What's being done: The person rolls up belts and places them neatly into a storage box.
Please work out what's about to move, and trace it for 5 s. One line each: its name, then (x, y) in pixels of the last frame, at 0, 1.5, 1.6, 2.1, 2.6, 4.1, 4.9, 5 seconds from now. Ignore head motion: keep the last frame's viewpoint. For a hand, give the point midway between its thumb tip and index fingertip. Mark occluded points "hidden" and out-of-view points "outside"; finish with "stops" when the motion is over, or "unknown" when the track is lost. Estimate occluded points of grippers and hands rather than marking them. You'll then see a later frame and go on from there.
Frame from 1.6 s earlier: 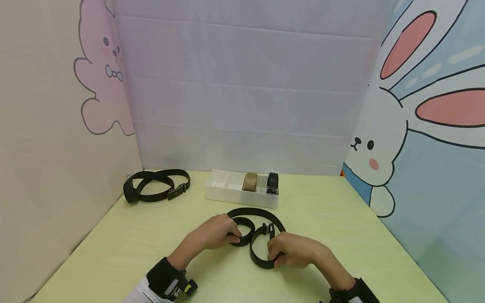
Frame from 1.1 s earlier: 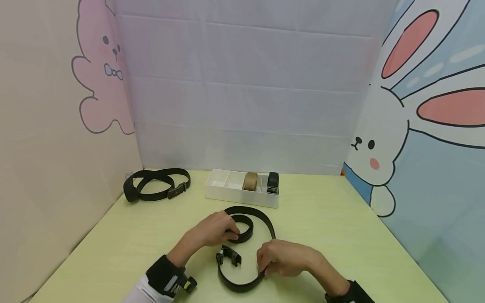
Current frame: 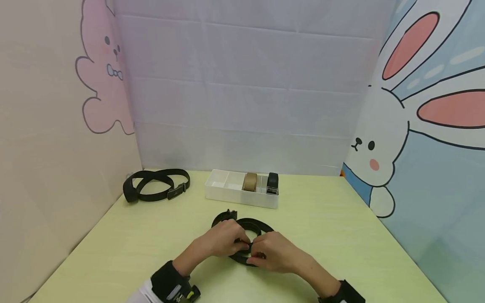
left hand: (248, 248) (249, 253) (248, 253) (247, 252) (248, 253) (250, 254) (254, 260) (253, 259)
right hand: (253, 262) (264, 254) (266, 251) (266, 254) (258, 260) (254, 252) (259, 250) (260, 249)

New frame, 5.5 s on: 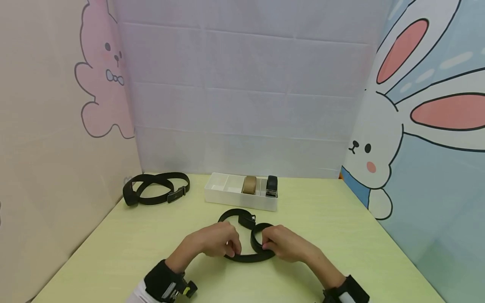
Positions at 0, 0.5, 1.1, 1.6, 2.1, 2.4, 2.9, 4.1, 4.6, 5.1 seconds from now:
left hand: (234, 255) (230, 255) (229, 257) (225, 244) (215, 243) (215, 247) (219, 240) (225, 240) (236, 237) (254, 270)
right hand: (263, 248) (261, 254) (260, 256) stops

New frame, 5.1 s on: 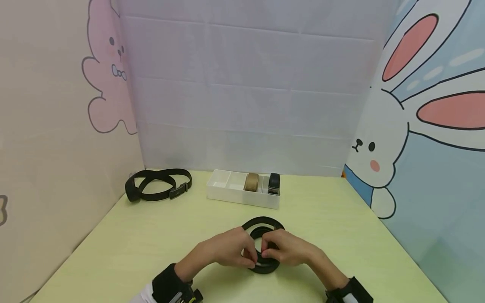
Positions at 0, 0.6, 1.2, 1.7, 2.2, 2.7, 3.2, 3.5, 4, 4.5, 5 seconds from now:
black belt with metal buckle: (258, 238) (256, 238) (256, 237) (255, 235) (253, 235) (254, 236) (253, 240) (252, 240) (258, 242) (257, 241) (253, 251)
left hand: (255, 268) (248, 261) (245, 252) (245, 249) (235, 240) (240, 238) (242, 240) (242, 240) (237, 240) (235, 236) (236, 230)
right hand: (262, 256) (262, 256) (260, 255) (259, 258) (259, 259) (258, 261) (253, 268) (257, 257) (276, 238) (281, 242) (271, 253)

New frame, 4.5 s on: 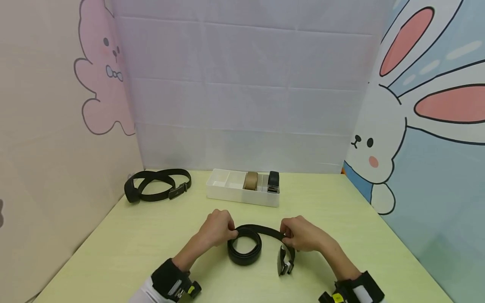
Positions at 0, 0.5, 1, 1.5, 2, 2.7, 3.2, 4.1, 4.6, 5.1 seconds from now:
black belt with metal buckle: (256, 239) (253, 249) (248, 247) (245, 247) (247, 249) (262, 239) (261, 240) (258, 243) (256, 243) (253, 244)
left hand: (235, 234) (236, 229) (236, 228) (238, 228) (242, 230) (258, 241) (256, 249) (247, 246) (234, 226) (236, 233)
right hand: (280, 239) (270, 250) (265, 245) (261, 252) (259, 251) (266, 245) (266, 246) (266, 246) (266, 249) (262, 255)

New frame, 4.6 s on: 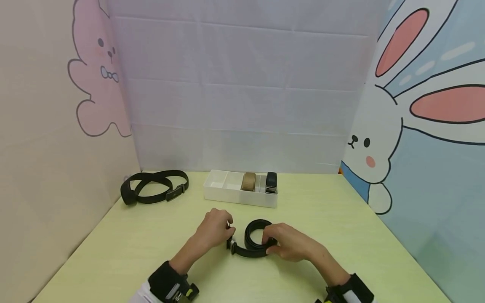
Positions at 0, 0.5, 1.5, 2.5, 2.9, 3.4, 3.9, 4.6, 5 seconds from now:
black belt with metal buckle: (255, 245) (252, 245) (246, 247) (250, 258) (254, 245) (259, 242) (258, 230) (258, 216) (258, 210)
left hand: (232, 227) (234, 235) (244, 238) (242, 244) (248, 233) (258, 226) (254, 216) stops
right hand: (264, 251) (260, 257) (254, 266) (250, 249) (261, 221) (267, 223) (263, 218) (264, 212) (262, 211)

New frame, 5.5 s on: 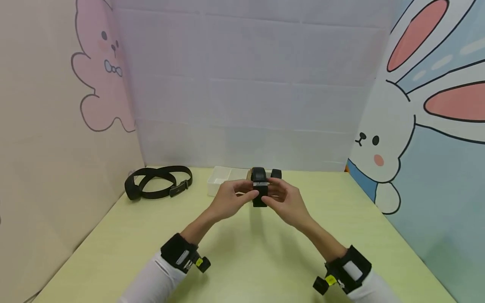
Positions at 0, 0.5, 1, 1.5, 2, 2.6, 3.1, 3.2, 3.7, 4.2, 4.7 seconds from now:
black belt with metal buckle: (259, 187) (258, 167) (248, 155) (237, 166) (235, 171) (236, 172) stops
black belt with dark buckle: (158, 181) (158, 181) (158, 181) (158, 181) (158, 181) (158, 181) (158, 181) (158, 181) (158, 181) (154, 178) (163, 190)
left hand: (257, 190) (255, 171) (245, 159) (233, 170) (231, 172) (234, 172) (232, 176) (229, 177) (178, 180) (168, 194) (169, 219)
right hand: (263, 189) (261, 168) (251, 155) (237, 163) (235, 171) (236, 173) (235, 176) (235, 177) (210, 192) (185, 197) (186, 212)

